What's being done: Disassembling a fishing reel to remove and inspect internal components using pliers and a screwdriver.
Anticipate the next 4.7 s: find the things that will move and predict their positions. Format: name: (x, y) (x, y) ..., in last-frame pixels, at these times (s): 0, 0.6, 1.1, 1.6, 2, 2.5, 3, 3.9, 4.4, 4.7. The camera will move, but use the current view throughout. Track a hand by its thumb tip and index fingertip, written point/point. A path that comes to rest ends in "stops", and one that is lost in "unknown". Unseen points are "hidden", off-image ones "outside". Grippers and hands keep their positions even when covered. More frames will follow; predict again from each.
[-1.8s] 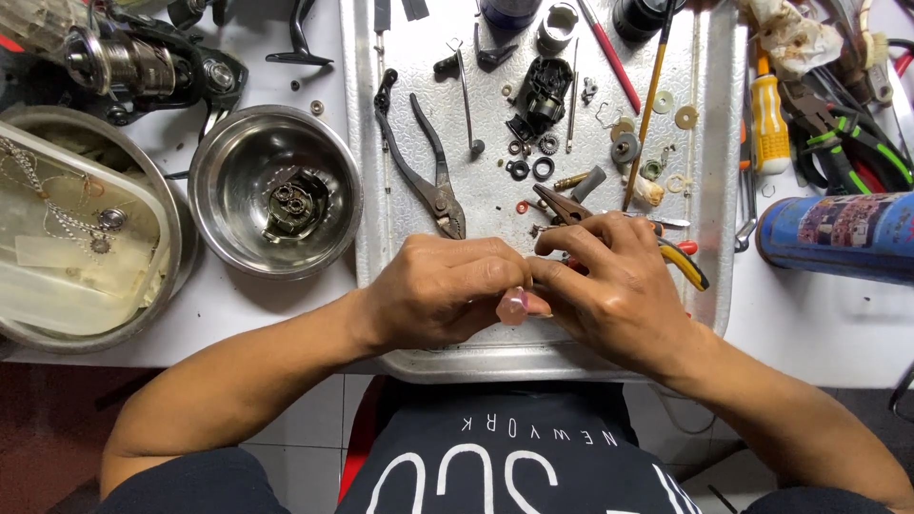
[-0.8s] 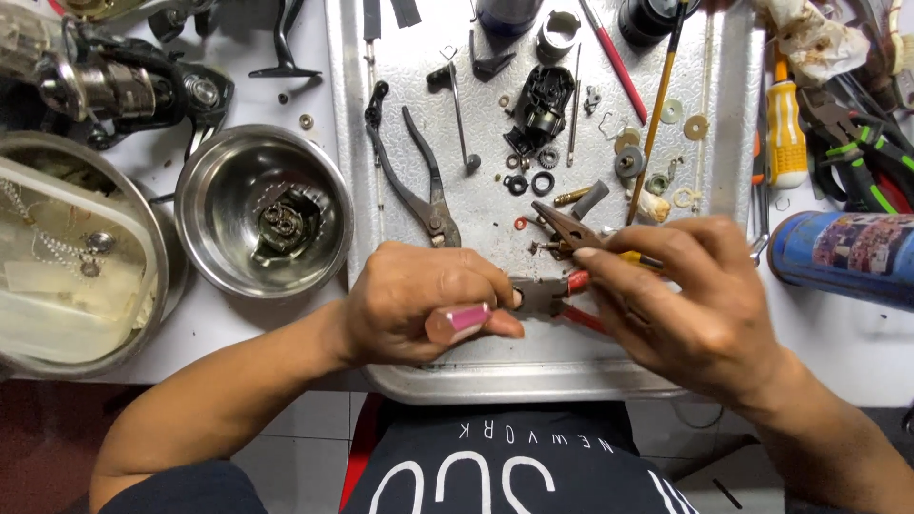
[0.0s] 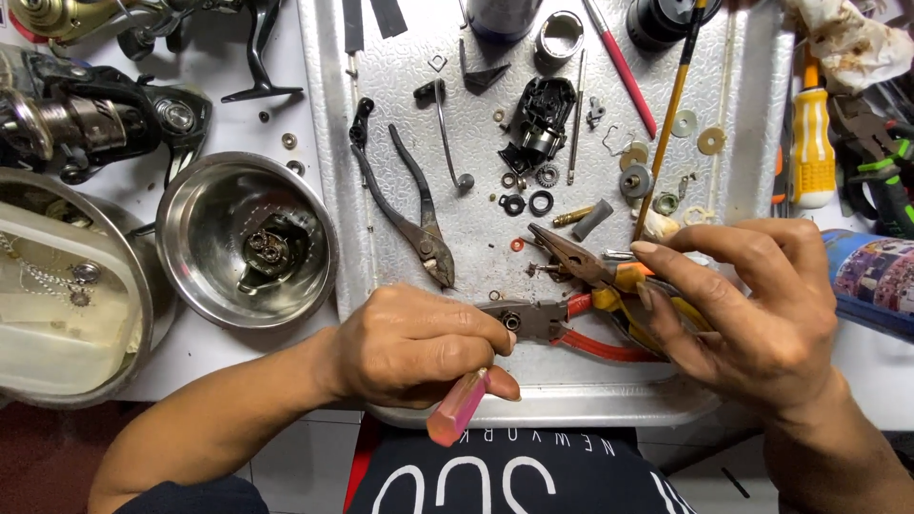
pink-handled screwdriver: (463, 398) (478, 408) (484, 408) (493, 412) (504, 399) hidden hidden (495, 409) (515, 329) (538, 321)
yellow-handled needle-nose pliers: (606, 278) (606, 278) (606, 278) (606, 278) (613, 294) outside outside outside (672, 195) (646, 194)
left hand: (519, 396)/(483, 362) (521, 408)/(485, 378) (523, 409)/(499, 381) (530, 420)/(498, 400) (524, 415)/(503, 394) (512, 399)/(503, 385) (504, 426)/(498, 407) (515, 415)/(515, 403) (480, 347)/(494, 345) (510, 346)/(508, 317)
right hand: (650, 279)/(644, 247) (639, 291)/(639, 254) (636, 299)/(637, 260) (612, 348)/(638, 270) (640, 345)/(651, 269) outside/(697, 465) outside/(587, 486) outside/(719, 465) (662, 244)/(724, 165) (645, 241)/(693, 167)

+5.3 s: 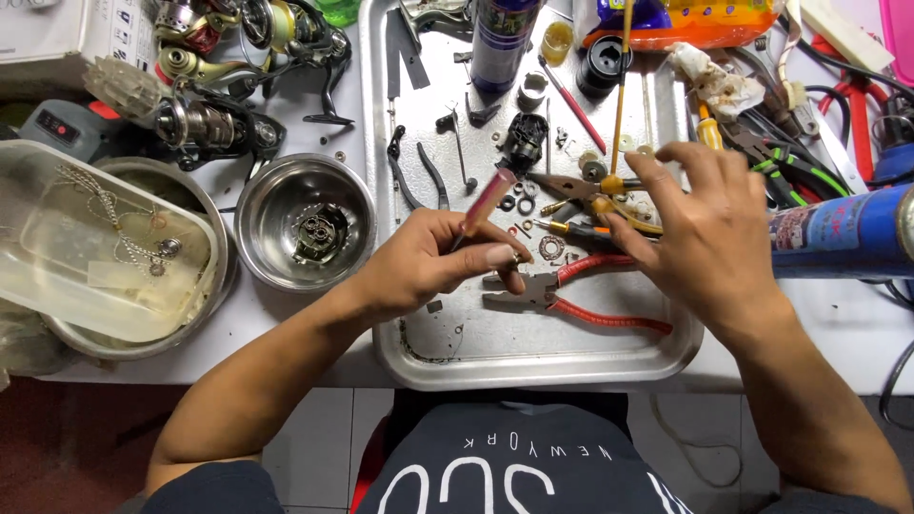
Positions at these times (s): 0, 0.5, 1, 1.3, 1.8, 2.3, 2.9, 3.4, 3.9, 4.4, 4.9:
pink-handled screwdriver: (483, 208) (473, 205) (479, 226) (479, 229) (475, 227) (464, 228) (467, 222) (484, 222) (473, 213) (511, 276) (509, 273)
small round metal bearing: (523, 267) (515, 259) (526, 276) (524, 279) (526, 278) (521, 267) (521, 260) (527, 267) (513, 289) stops
left hand: (507, 256)/(529, 256) (507, 260)/(525, 260) (515, 284)/(526, 269) (516, 289)/(524, 275) (518, 292)/(524, 272) (514, 284)/(512, 267) (527, 273)/(518, 265) (527, 279)/(519, 271) (506, 260)/(504, 252) (466, 310)/(482, 267) (480, 297)/(480, 269)
right hand: (610, 214)/(636, 155) (538, 270)/(546, 236) (526, 286)/(536, 252) (527, 289)/(530, 258) (528, 287)/(533, 256) (530, 278)/(532, 251) (534, 260)/(531, 254) (531, 272)/(527, 254) (529, 288)/(517, 275) stops

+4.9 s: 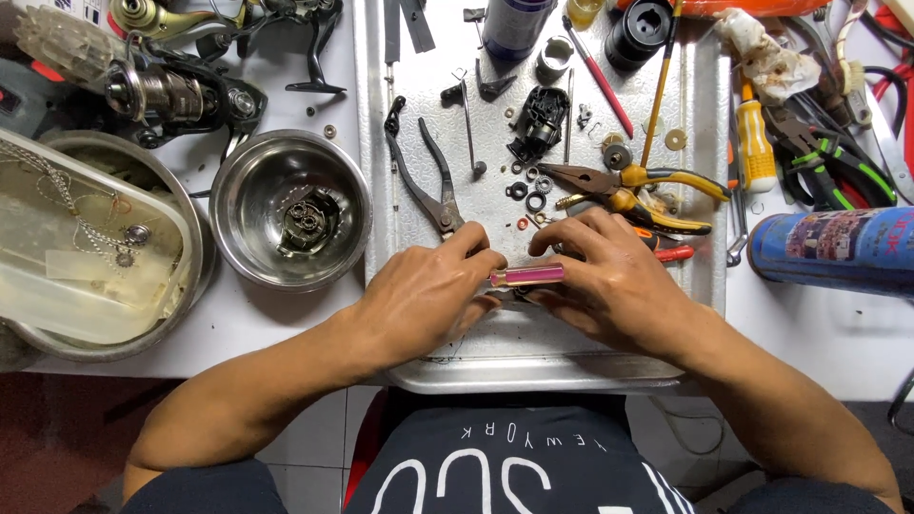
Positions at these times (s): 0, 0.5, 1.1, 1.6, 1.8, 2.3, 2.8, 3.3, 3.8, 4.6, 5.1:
pink-handled screwdriver: (523, 276) (519, 282) (521, 282) (518, 279) (518, 281) (519, 280) (522, 271) (513, 259) (511, 258) (497, 257) (488, 260)
left hand: (489, 301)/(490, 269) (490, 304)/(491, 273) (491, 306)/(487, 280) (477, 306)/(478, 281) (475, 301)/(477, 279) (487, 301)/(482, 276) (498, 295)/(498, 259) (512, 279)/(519, 266) (511, 272)/(514, 265) (502, 277)/(516, 273) (534, 295)/(554, 276)
right hand: (542, 296)/(530, 271) (537, 296)/(523, 271) (536, 296)/(522, 267) (515, 293)/(508, 269) (516, 294)/(507, 269) (533, 292)/(528, 266) (536, 296)/(529, 271) (521, 293)/(517, 271) (513, 294)/(509, 268) (532, 288)/(531, 259) (606, 256)/(621, 222)

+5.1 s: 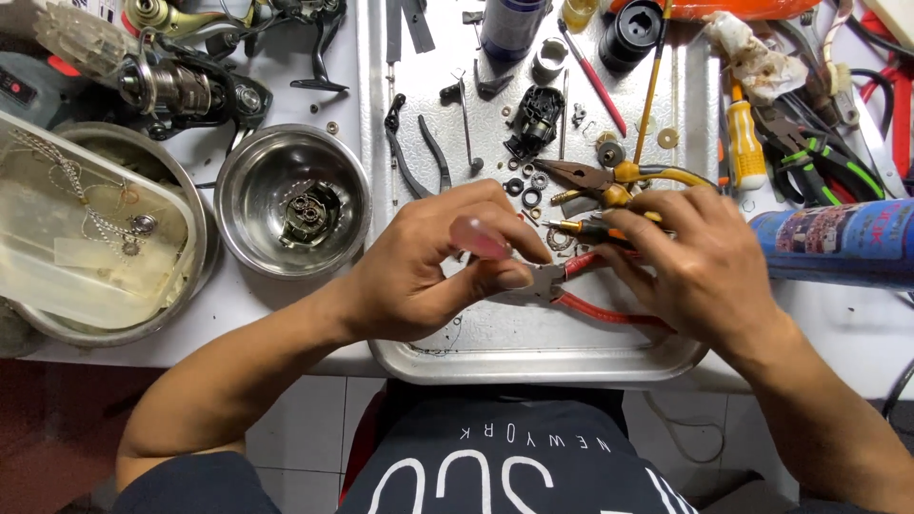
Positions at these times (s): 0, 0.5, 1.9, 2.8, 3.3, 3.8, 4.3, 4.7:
pink-handled screwdriver: (478, 240) (464, 218) (439, 159) (465, 218) (506, 254) (513, 257) (516, 259) (523, 260)
yellow-handled needle-nose pliers: (613, 183) (612, 184) (660, 188) (647, 195) (648, 200) (647, 202) (645, 210) (641, 233)
left hand: (521, 272)/(542, 257) (507, 243)/(527, 221) (473, 170)/(482, 184) (501, 263)/(501, 236) (533, 291)/(531, 257) (535, 294)/(536, 260) stops
right hand: (598, 248)/(612, 215) (628, 222)/(643, 158) (650, 226)/(666, 159) (632, 228)/(648, 168) (631, 231)/(650, 172) (632, 228)/(649, 174) (632, 236)/(645, 176) (636, 251)/(638, 178)

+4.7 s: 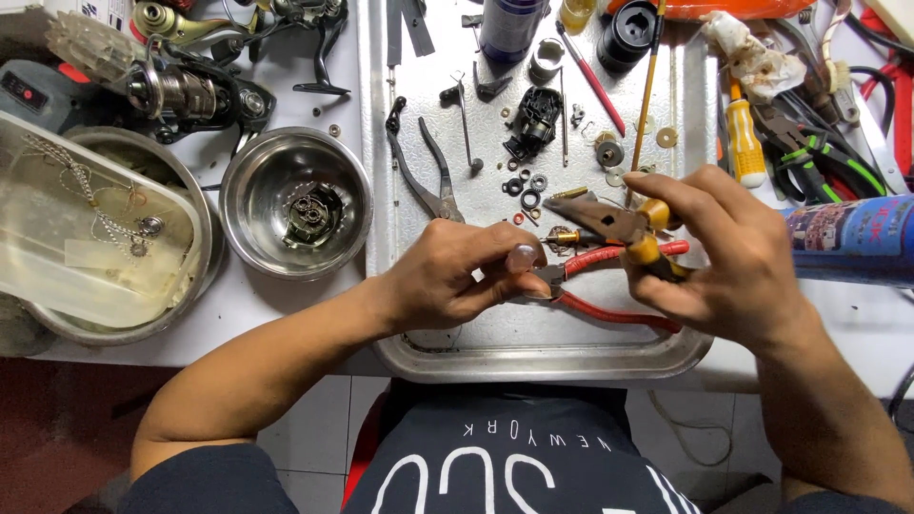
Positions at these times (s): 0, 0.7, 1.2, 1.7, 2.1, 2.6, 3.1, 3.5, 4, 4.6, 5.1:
pink-handled screwdriver: (521, 258) (525, 259) (528, 260) (517, 251) (506, 243) (493, 233) (432, 254) (396, 213) (385, 166) (488, 239) (476, 221)
yellow-handled needle-nose pliers: (638, 231) (611, 286) (592, 298) (605, 286) (594, 291) (657, 187) (577, 291) (589, 292) (603, 279) (618, 280) (591, 268)
small round metal bearing: hidden hidden hidden hidden hidden hidden (535, 299) (539, 285) (547, 283) (557, 279) (543, 259)
left hand: (538, 296)/(539, 263) (533, 300)/(556, 270) (518, 280)/(527, 280) (536, 300)/(559, 273) (536, 292)/(548, 285) (515, 261)/(514, 266) (483, 278)/(500, 279) (427, 233)/(460, 234) (415, 173)/(438, 182) (539, 285)/(523, 263) (530, 275)/(527, 256)
right hand: (634, 249)/(635, 177) (627, 314)/(612, 224) (612, 321)/(588, 234) (628, 314)/(612, 222) (614, 329)/(595, 232) (649, 229)/(677, 151) (533, 317)/(520, 279) (541, 293)/(532, 278) (549, 272)/(544, 265) (552, 284)/(542, 256) (543, 280)/(550, 231)

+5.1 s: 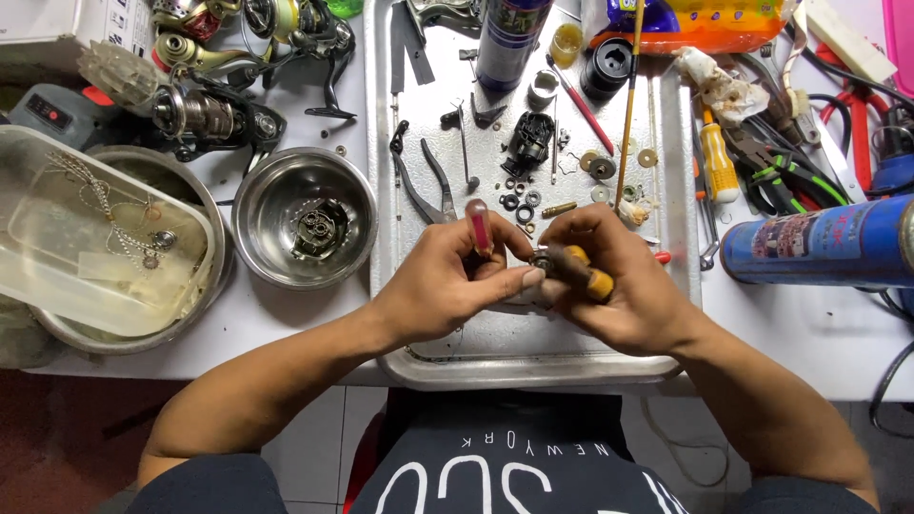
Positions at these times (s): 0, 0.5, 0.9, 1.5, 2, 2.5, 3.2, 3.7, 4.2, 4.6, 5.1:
pink-handled screwdriver: (480, 231) (484, 248) (477, 241) (453, 213) (428, 201) (480, 255) (475, 250) (462, 243) stops
yellow-handled needle-nose pliers: (586, 274) (579, 277) (585, 277) (551, 290) (522, 294) (568, 292) (548, 297) (522, 301) (520, 299) (533, 292) (633, 242)
small round metal bearing: (543, 263) (534, 264) (530, 265) hidden hidden (515, 279) hidden hidden hidden hidden (494, 284)
left hand: (530, 280)/(526, 262) (533, 281)/(526, 272) (515, 284)/(514, 276) (477, 265)/(484, 249) (462, 235)/(466, 227) (515, 296)/(520, 291) (497, 286)/(499, 287) (468, 259)/(452, 266) (472, 257)/(453, 269) (466, 255)/(450, 263) (490, 256)/(492, 260)
right hand: (541, 287)/(547, 241) (550, 282)/(539, 267) (546, 273)/(533, 234) (528, 294)/(519, 268) (526, 307)/(507, 273) (527, 295)/(524, 265) (533, 299)/(515, 272) (526, 304)/(505, 277) (527, 305)/(506, 274) (522, 303)/(512, 265) (590, 250)/(598, 211)

